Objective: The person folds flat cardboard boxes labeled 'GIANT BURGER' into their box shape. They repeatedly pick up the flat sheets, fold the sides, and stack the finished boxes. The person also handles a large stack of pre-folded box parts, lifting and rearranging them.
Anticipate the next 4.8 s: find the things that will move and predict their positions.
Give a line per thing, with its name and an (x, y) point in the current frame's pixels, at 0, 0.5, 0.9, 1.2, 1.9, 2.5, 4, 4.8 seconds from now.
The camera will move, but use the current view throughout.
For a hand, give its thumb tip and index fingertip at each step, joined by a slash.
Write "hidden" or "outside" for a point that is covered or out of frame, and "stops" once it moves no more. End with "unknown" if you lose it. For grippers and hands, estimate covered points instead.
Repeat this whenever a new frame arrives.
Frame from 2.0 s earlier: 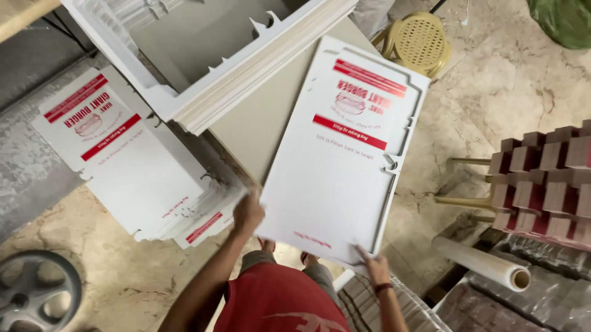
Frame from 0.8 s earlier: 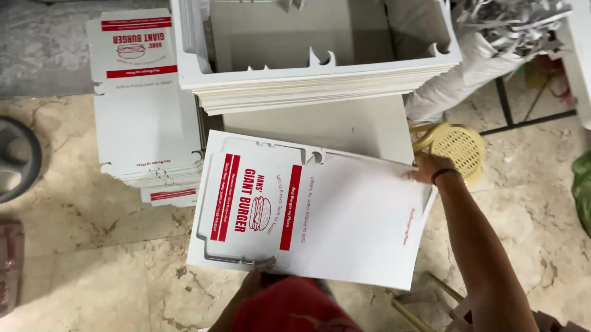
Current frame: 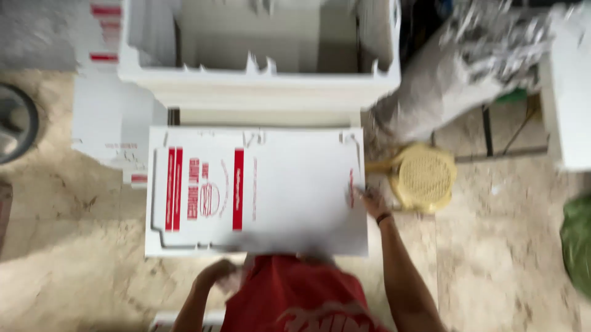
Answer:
left hand: (236, 272)/(240, 276) (330, 216)/(335, 185) (339, 211)/(346, 174) (336, 192)/(345, 173) (334, 214)/(350, 193) (335, 217)/(354, 200) (342, 224)/(355, 199) (333, 226)/(348, 198)
right hand: (354, 188)/(357, 190) (359, 179)/(356, 177) (355, 176)/(361, 184) (362, 178)/(367, 185) (357, 161)/(363, 169) (379, 171)/(379, 173) (353, 230)/(364, 237) (345, 229)/(344, 230)

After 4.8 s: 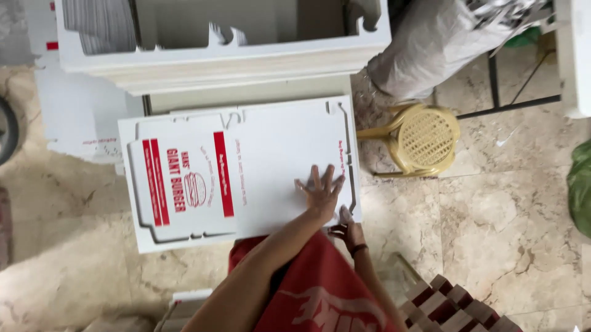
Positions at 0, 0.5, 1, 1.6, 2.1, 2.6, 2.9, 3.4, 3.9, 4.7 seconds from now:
bundle of printed Giant Burger box blanks: (240, 172) (243, 176) (247, 186) (241, 170) (239, 166) (243, 168) stops
bundle of white cardboard offcut frames: (240, 174) (242, 179) (247, 190) (244, 172) (242, 169) (243, 173) stops
left hand: (327, 209)/(341, 178) (337, 219)/(346, 176) (332, 205)/(344, 176) (237, 218)/(242, 185) (239, 217)/(248, 176) (229, 208)/(252, 174) (234, 214)/(251, 174) (241, 205)/(255, 179) (154, 144)/(135, 117) (133, 137)/(94, 123)
right hand: (341, 208)/(341, 207) (343, 206)/(337, 217) (346, 211)/(346, 215) (252, 217)/(255, 223) (252, 222)/(246, 239) (251, 217)/(239, 238) (247, 217)/(236, 237) (259, 228)/(250, 237) (322, 234)/(321, 244) (353, 198)/(361, 193)

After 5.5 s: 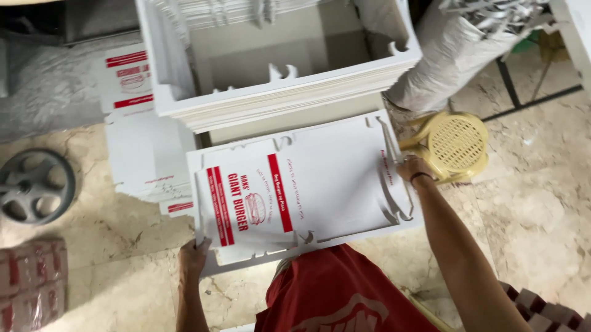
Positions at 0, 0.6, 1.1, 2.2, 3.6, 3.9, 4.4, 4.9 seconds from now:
bundle of white cardboard offcut frames: (301, 194) (307, 187) (303, 195) (286, 15) (291, 29) (280, 35) (305, 9) (280, 33)
left hand: (209, 239)/(207, 243) (195, 233)/(191, 231) (187, 240)/(182, 236) (71, 48)/(53, 29) outside outside outside outside
right hand: (396, 161)/(406, 160) (414, 152)/(416, 148) (411, 161)/(414, 172) outside (403, 6)/(416, 4) outside outside (392, 1)/outside

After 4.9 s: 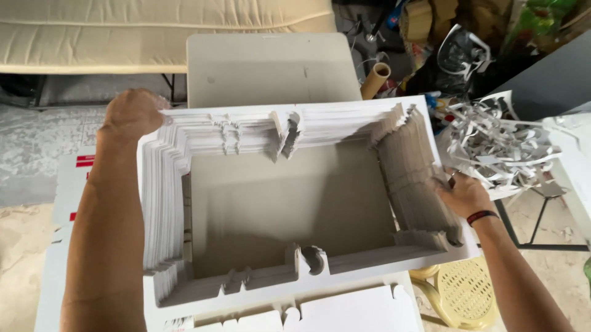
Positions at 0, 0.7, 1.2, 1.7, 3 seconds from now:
bundle of printed Giant Burger box blanks: (309, 316) (309, 316) outside outside (149, 203)
bundle of white cardboard offcut frames: (305, 196) (316, 207) stops
left hand: (166, 123)/(171, 111) (181, 306)/(195, 296) outside outside unknown
right hand: (431, 181)/(444, 165) (408, 266)/(398, 256) outside/(430, 330) outside outside

